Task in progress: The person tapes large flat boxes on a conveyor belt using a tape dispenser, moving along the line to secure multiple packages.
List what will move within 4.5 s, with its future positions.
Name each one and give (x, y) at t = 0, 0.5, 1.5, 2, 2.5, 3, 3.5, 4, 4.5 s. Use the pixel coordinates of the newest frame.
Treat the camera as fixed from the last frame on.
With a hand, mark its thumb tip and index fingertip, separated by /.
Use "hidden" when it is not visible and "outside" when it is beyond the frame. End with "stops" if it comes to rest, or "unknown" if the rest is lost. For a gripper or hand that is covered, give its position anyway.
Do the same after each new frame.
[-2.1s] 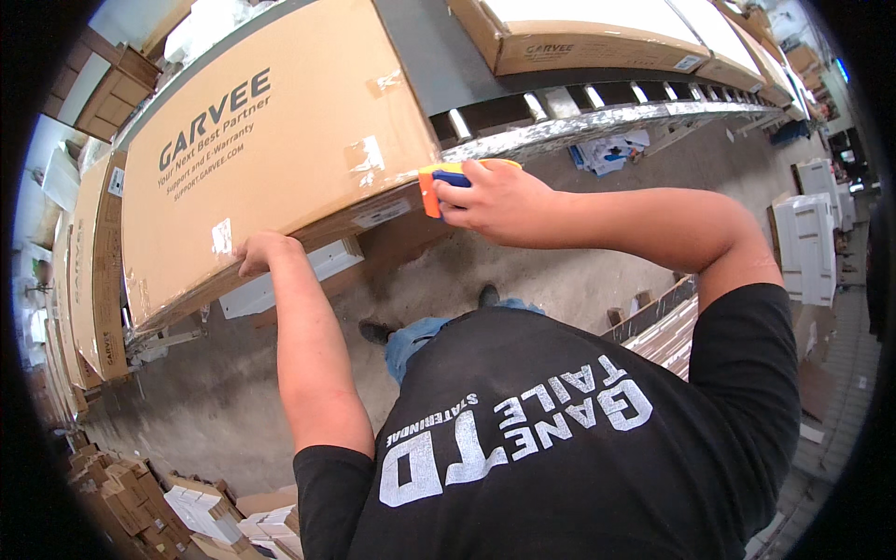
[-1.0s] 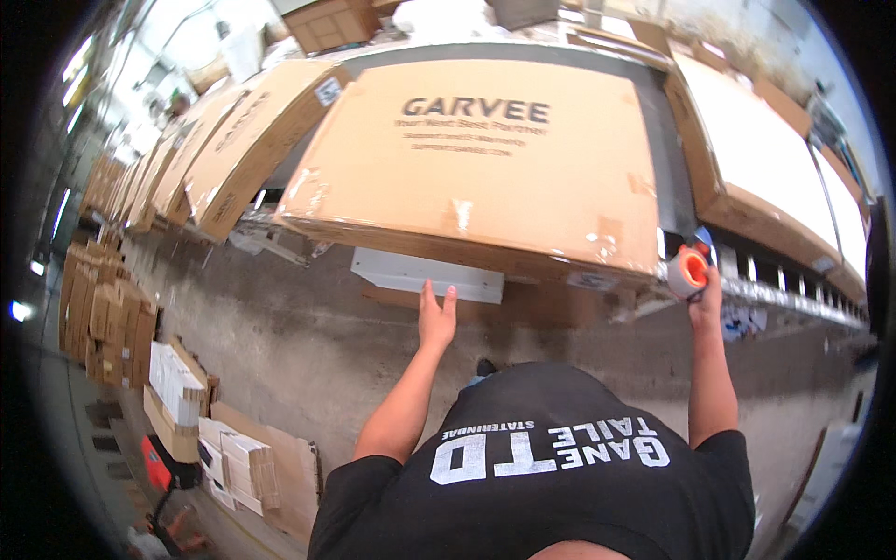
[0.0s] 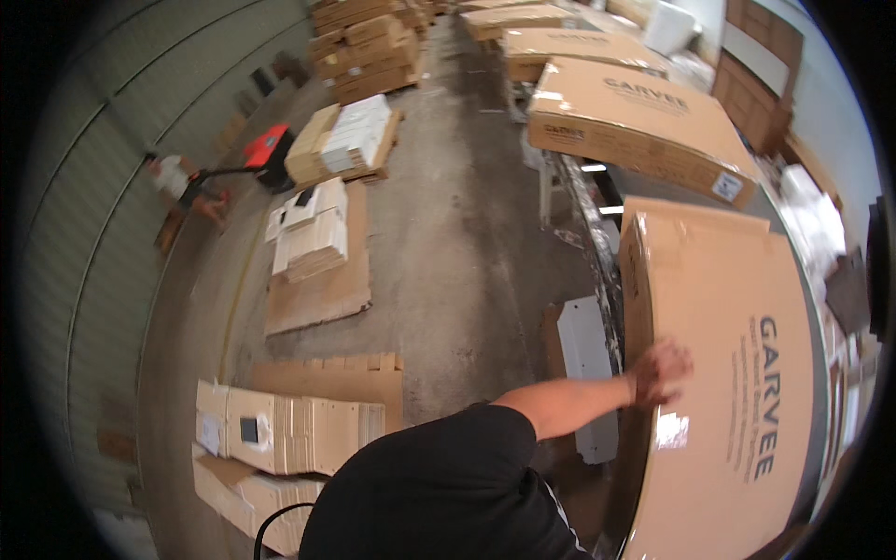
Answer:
closed brown GARVEE cardboard box: (714, 385) (721, 381) (727, 411) stops
blue and orange tape dispenser: outside (611, 539) (746, 537) (713, 541) (694, 538) (641, 556) outside outside outside
left hand: (679, 393)/(685, 372) (696, 401)/(714, 371) (662, 526)/(695, 504) (660, 524)/(695, 501) unknown
right hand: (687, 515)/(692, 502) (600, 556)/(617, 542) (740, 544)/(753, 529) (688, 553)/(696, 546) (680, 553)/(695, 534) (614, 554)/(626, 544) outside outside outside

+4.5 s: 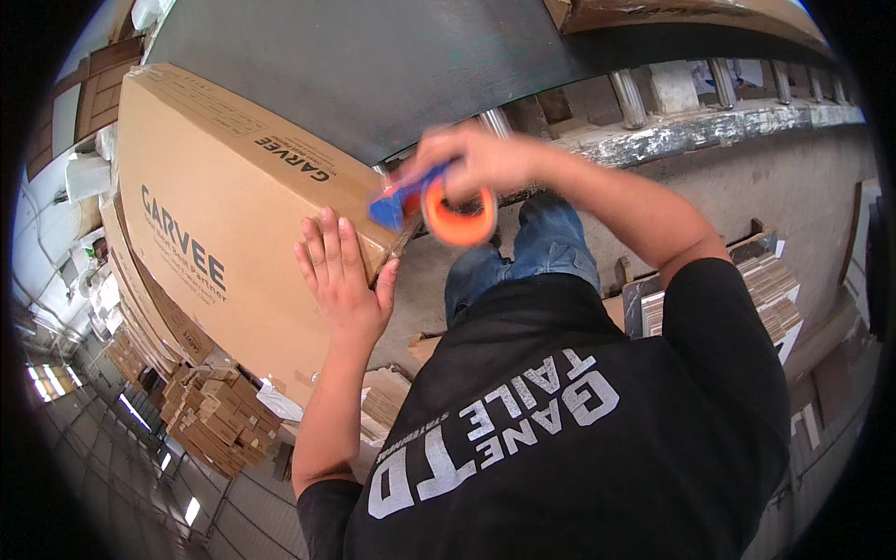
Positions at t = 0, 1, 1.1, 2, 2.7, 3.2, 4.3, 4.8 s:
blue and orange tape dispenser: (441, 203) (446, 219) (467, 268) (358, 362) (332, 405) (304, 366) (365, 389) (449, 405)
left hand: (388, 259)/(344, 218) (364, 281)/(331, 246) (368, 282)/(336, 249) (383, 275)/(382, 251) (334, 364)/(341, 346) (315, 375)/(333, 382) (314, 370)/(330, 370) (356, 288)/(375, 254)
right hand: (464, 178)/(424, 158) (455, 210)/(417, 192) (472, 261)/(435, 238) (367, 374)/(368, 347) (337, 412)/(335, 396) (309, 375)/(305, 365) (367, 395)/(371, 384) (445, 411)/(462, 407)

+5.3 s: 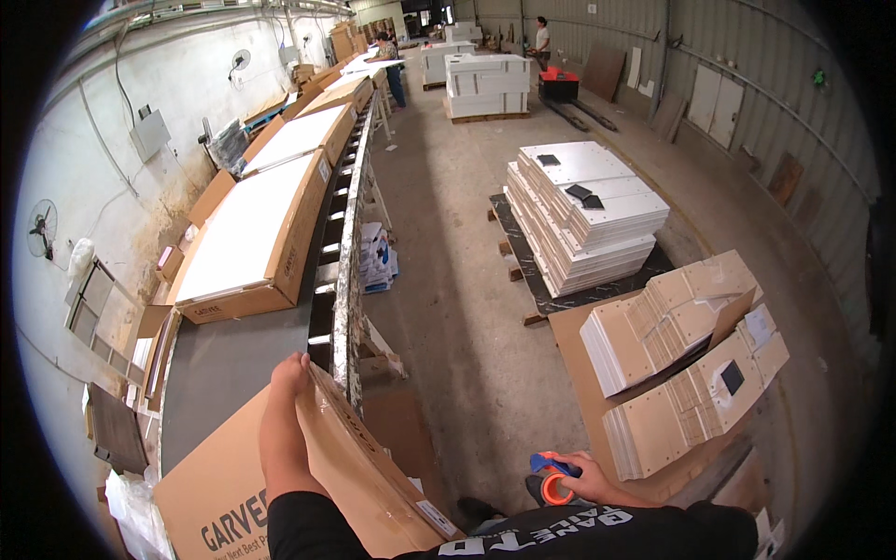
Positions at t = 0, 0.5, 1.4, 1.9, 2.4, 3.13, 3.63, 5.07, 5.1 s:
closed brown GARVEE cardboard box: (287, 497) (274, 513) (293, 522) (294, 520) (245, 481) (276, 484) (307, 463) (314, 531) (313, 534)
blue and orange tape dispenser: (553, 477) (535, 463) (389, 384) (316, 352) (303, 318) (301, 368) (302, 364) (329, 429) (328, 427)
left hand: (305, 359)/(299, 359) (335, 500)/(314, 482) outside (396, 494)/(403, 496) (348, 379)/(359, 375) (202, 548)/(193, 553) (172, 526)/(168, 533) outside/(433, 558) outside
right hand: (562, 481)/(557, 459) (543, 465)/(531, 443) (405, 379)/(381, 363) (327, 338)/(304, 337) (312, 303)/(293, 307) (314, 371)/(300, 346) (313, 370)/(303, 341) (336, 415)/(304, 410) (334, 414)/(304, 409)

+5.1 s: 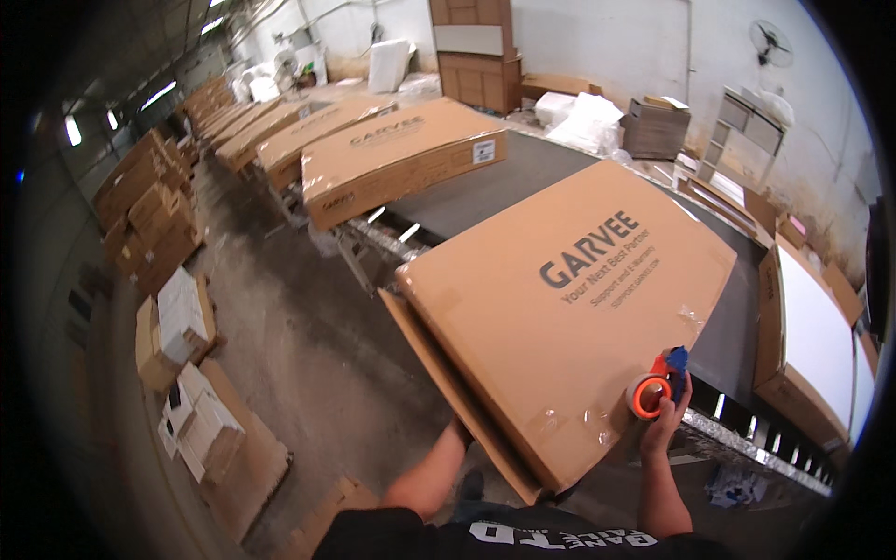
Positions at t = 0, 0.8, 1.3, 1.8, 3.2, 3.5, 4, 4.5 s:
closed brown GARVEE cardboard box: (567, 301) (588, 314) (605, 325) stops
blue and orange tape dispenser: (658, 385) (678, 508) (596, 546) (528, 526) (633, 466) (590, 501) (506, 516) (508, 409)
left hand: (458, 378)/(486, 374) (523, 436)/(530, 434) (507, 452)/(549, 412) (511, 470)/(573, 427) (532, 428)/(580, 409) unknown
right hand: (666, 398)/(682, 370) (683, 523)/(697, 500) outside/(619, 550) (540, 531)/(557, 518) (633, 467)/(652, 452) (582, 509)/(598, 499) (502, 508)/(523, 502) (509, 389)/(529, 392)

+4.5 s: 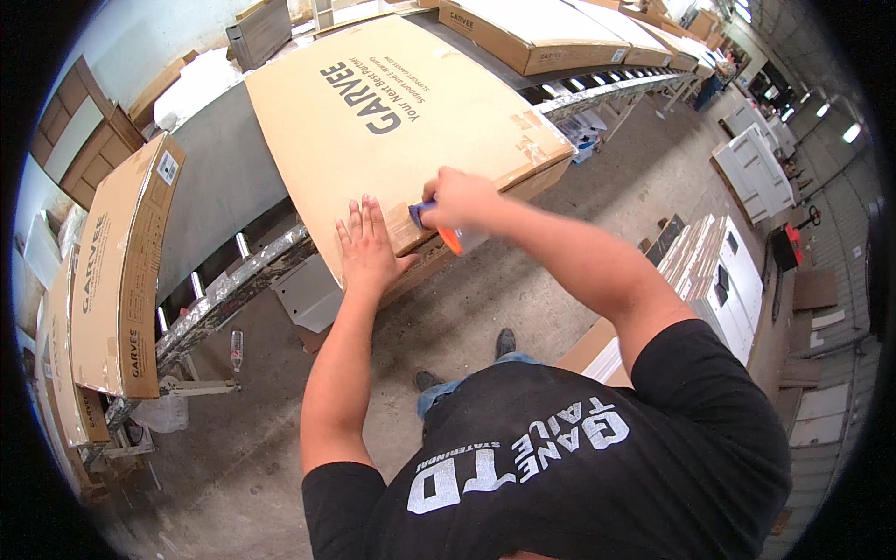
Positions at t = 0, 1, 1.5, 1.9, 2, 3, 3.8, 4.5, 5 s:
blue and orange tape dispenser: (441, 224) (568, 242) (561, 160) (534, 219) (530, 232) (520, 208) (391, 283) (308, 292) (411, 352)
left hand: (412, 260)/(368, 202) (491, 204)/(493, 165) (530, 178)/(526, 144) (530, 179)/(526, 147) (530, 178)/(526, 146) (549, 148)/(553, 142) (464, 218)/(467, 214) (356, 284)/(401, 257) (352, 268)/(389, 246)
right hand: (425, 211)/(431, 200) (581, 238)/(566, 229) (573, 161)/(555, 154) (547, 234)/(531, 222) (545, 244)/(527, 234) (537, 209)/(536, 197) (399, 293)/(420, 272) (307, 300)/(321, 282) (393, 364)/(409, 344)

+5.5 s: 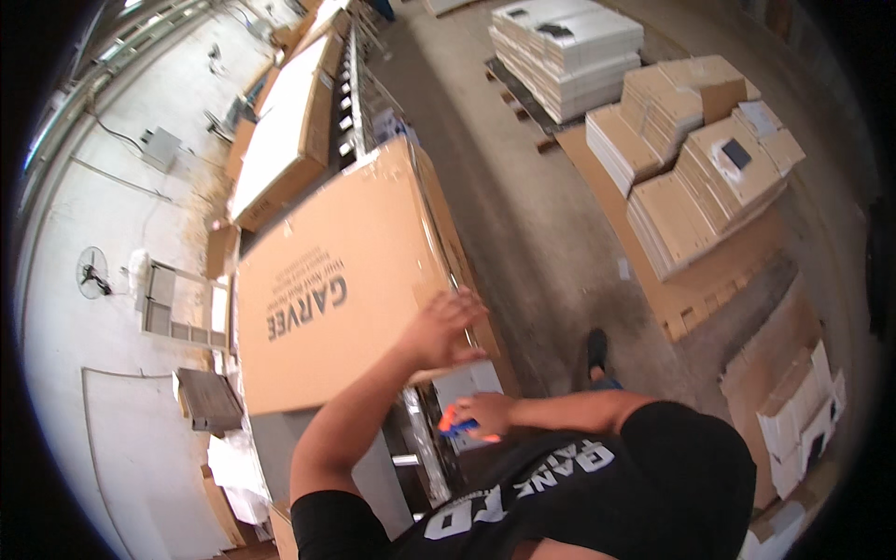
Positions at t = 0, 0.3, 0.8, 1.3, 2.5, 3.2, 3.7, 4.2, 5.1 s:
closed brown GARVEE cardboard box: (343, 287) (343, 287) (342, 286) (343, 296) (296, 323) stops
blue and orange tape dispenser: (462, 424) (582, 336) (601, 246) (603, 171) (398, 95) (335, 110) (337, 131) (327, 135) (340, 145)
open cardboard box with white lining: (280, 140) (280, 140) (280, 140) (280, 140) (280, 140) (280, 140) (288, 148) (286, 147) (301, 181)
left hand: (478, 349)/(481, 308) (490, 288)/(485, 261) (416, 179)/(388, 170) (360, 181)/(352, 189) (286, 200)/(291, 204) (203, 237)/(198, 250) (215, 284)/(219, 289) (246, 245)/(243, 254) unknown
right hand: (476, 432)/(457, 421) (584, 334)/(574, 314) (601, 224)/(596, 210) (582, 148)/(581, 139) (381, 75)/(375, 75) (313, 102)/(311, 104) (314, 111)/(307, 111) (310, 112)/(304, 113) (271, 111)/(274, 107)

